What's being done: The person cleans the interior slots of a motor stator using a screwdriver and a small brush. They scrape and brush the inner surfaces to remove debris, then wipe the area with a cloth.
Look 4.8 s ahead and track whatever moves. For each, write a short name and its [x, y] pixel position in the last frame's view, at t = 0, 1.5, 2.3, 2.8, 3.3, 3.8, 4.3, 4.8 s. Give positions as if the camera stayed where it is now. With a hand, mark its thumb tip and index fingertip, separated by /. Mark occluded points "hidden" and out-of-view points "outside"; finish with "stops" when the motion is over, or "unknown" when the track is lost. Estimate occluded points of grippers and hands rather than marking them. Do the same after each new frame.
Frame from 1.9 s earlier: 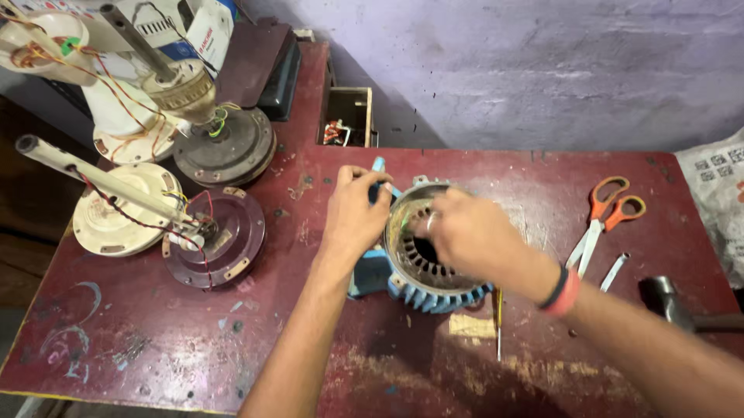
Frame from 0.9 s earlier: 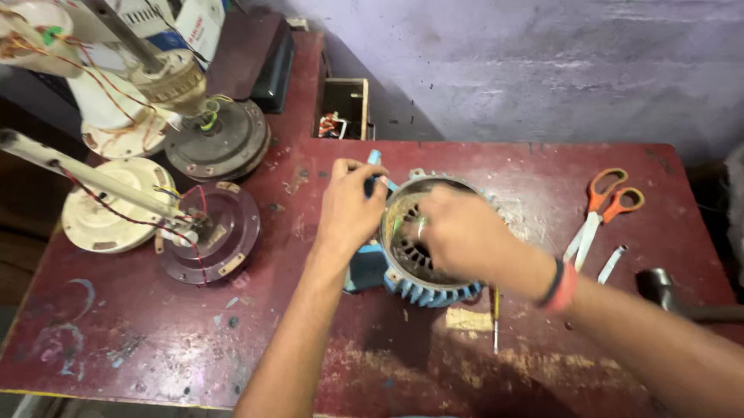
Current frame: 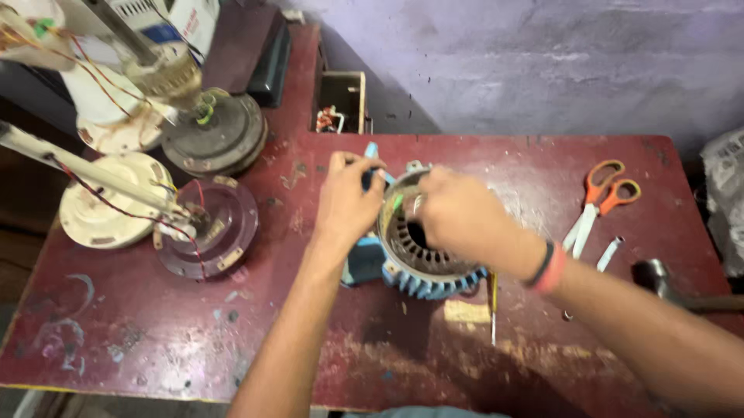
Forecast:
green-handled screwdriver: [398, 203] hidden hidden [413, 235] [423, 229] [427, 213] [426, 209] [425, 207]
right hand: [425, 229]/[414, 222] [403, 235]/[398, 224] [396, 230]/[398, 226] [400, 228]/[405, 224] [398, 234]/[405, 225] [408, 223]/[412, 217] [402, 224]/[406, 219] [404, 219]/[401, 211]

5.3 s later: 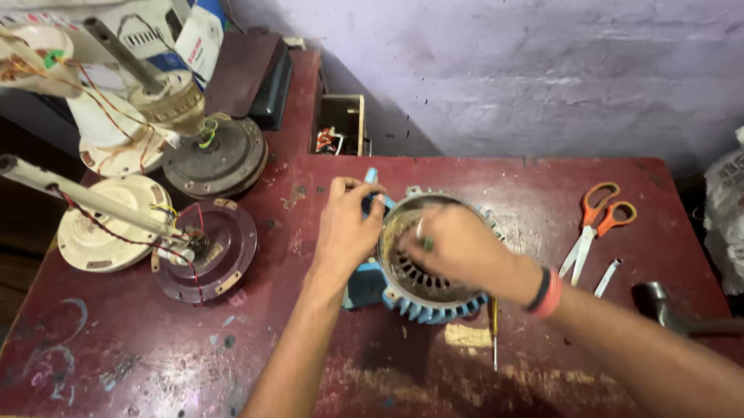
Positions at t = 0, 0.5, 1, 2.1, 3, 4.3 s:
right hand: [405, 252]/[407, 248] [400, 255]/[413, 252] [405, 258]/[406, 254] [403, 260]/[409, 252] [404, 267]/[414, 262] [404, 265]/[405, 257]

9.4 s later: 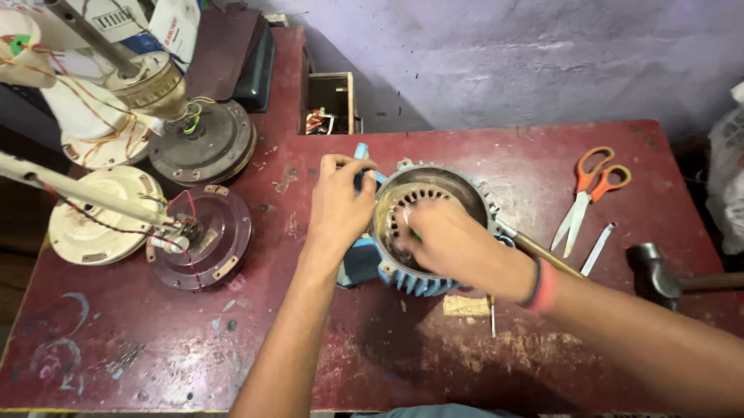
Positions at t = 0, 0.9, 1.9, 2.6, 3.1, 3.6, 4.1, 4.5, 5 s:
green-handled screwdriver: [414, 235] [418, 231] [438, 244] [438, 245] [422, 228] [440, 235] [451, 244] [451, 244] [421, 230]
right hand: [401, 248]/[409, 241] [397, 245]/[416, 238] [406, 246]/[419, 236] [405, 246]/[419, 237] [411, 239]/[421, 235] [415, 253]/[432, 243] [418, 257]/[432, 244] [416, 257]/[430, 244] [402, 249]/[419, 237]

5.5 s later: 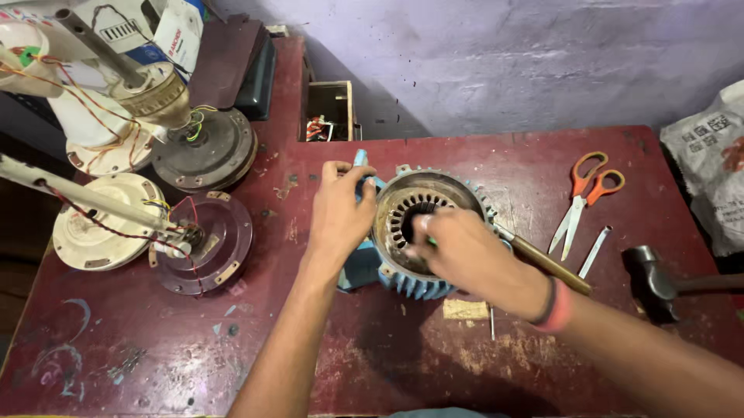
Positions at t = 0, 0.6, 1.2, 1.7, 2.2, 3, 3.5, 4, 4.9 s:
green-handled screwdriver: [431, 240] [423, 235] [443, 253] [428, 239] [412, 226] [435, 246] [457, 250] [444, 250] [421, 239]
right hand: [410, 256]/[429, 249] [401, 249]/[418, 238] [411, 256]/[426, 248] [404, 250]/[421, 243] [403, 240]/[410, 234] [414, 263]/[427, 255] [433, 264]/[444, 254] [419, 259]/[431, 253] [419, 247]/[421, 245]

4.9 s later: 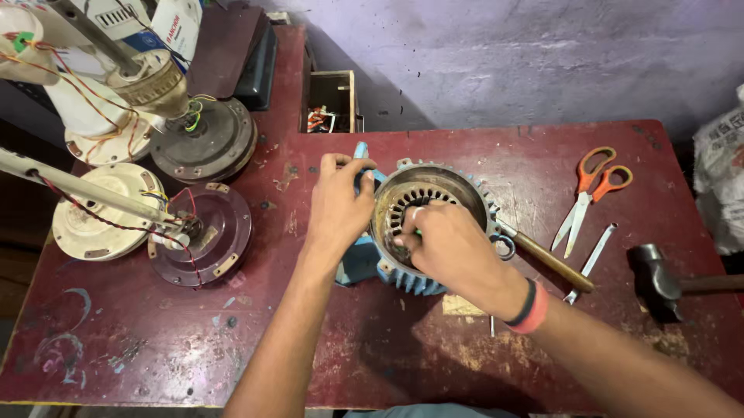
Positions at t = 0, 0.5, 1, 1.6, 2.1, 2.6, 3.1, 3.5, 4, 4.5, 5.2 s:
green-handled screwdriver: [417, 232] [438, 248] [410, 220] [416, 225] [419, 241] [418, 232] [425, 238] [408, 212] [414, 222] [411, 220] [412, 197]
right hand: [415, 241]/[417, 239] [412, 252]/[423, 249] [402, 225]/[403, 219] [400, 227]/[404, 224] [401, 243]/[402, 240] [408, 244]/[416, 241] [411, 248]/[427, 248] [402, 224]/[401, 222] [403, 223]/[398, 224] [398, 224]/[398, 227] [401, 204]/[398, 209]

